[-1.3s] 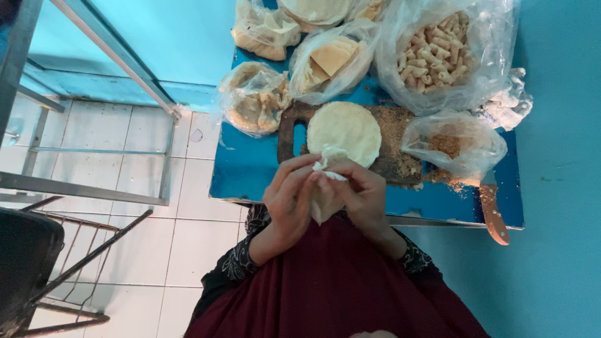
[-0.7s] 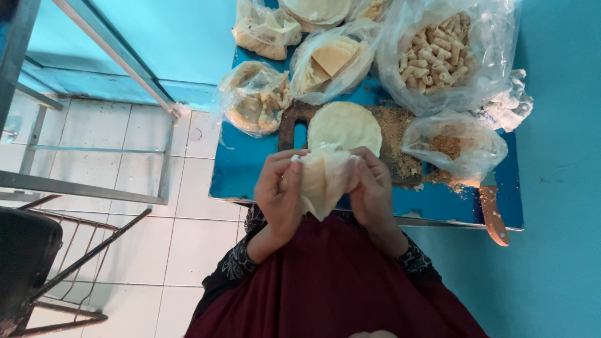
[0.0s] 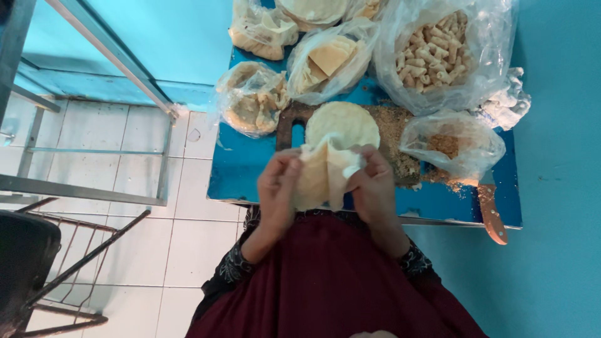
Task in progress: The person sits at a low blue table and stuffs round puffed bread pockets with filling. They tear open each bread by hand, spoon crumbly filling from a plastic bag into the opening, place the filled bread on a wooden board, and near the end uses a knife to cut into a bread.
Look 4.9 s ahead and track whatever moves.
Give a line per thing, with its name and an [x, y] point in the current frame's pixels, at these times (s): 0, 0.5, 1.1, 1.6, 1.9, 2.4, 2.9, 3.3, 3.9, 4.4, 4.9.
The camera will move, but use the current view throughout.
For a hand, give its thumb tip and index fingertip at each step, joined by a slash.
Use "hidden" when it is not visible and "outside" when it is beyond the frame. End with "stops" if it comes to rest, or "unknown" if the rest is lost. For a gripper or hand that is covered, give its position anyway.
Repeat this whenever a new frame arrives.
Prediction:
yellowish stack of thin round flatbreads: [315, 178] [312, 177] [263, 164] [242, 171] [243, 166] [301, 171] [268, 171] [263, 174] stops
single thin white round flatbread: [343, 176] [349, 171] [379, 163] [339, 134] [339, 134] [345, 139] stops
kitchen knife with brown handle: [485, 182] [485, 182] [485, 182] [485, 182] [485, 182] [485, 182] [485, 182] [485, 182] [552, 192] [377, 157] [367, 152]
left hand: [300, 164]/[303, 157] [291, 161]/[298, 154] [218, 159]/[227, 147] [208, 163]/[220, 154] [210, 156]/[225, 145] [252, 173]/[274, 154] [257, 162]/[247, 148] [260, 166]/[250, 142] [312, 157]/[319, 145] [318, 168]/[321, 157] [314, 167]/[314, 157]
right hand: [347, 168]/[350, 154] [365, 154]/[364, 145] [405, 144]/[397, 135] [346, 159]/[336, 143] [341, 172]/[335, 151] [337, 167]/[336, 138] [419, 166]/[428, 159] [505, 205]/[529, 193] [528, 230]/[546, 212] [387, 196]/[399, 165] [378, 189]/[388, 158]

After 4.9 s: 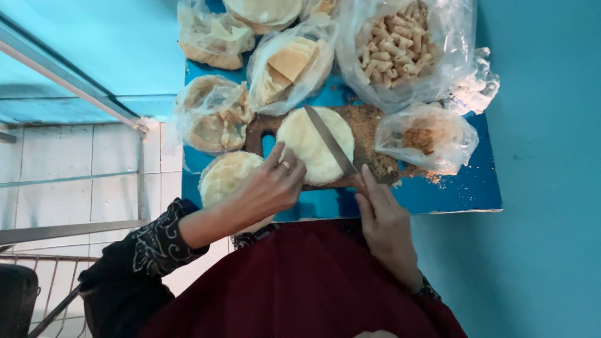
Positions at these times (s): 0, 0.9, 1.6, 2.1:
kitchen knife with brown handle: [342, 160] [350, 168] [335, 175] [335, 175]
left hand: [289, 181]/[288, 170] [304, 192]/[302, 184] [296, 202]/[305, 181] [292, 160]/[332, 132]
right hand: [357, 197]/[363, 165] [368, 206]/[376, 175] [350, 210]/[356, 181] [350, 211]/[355, 182]

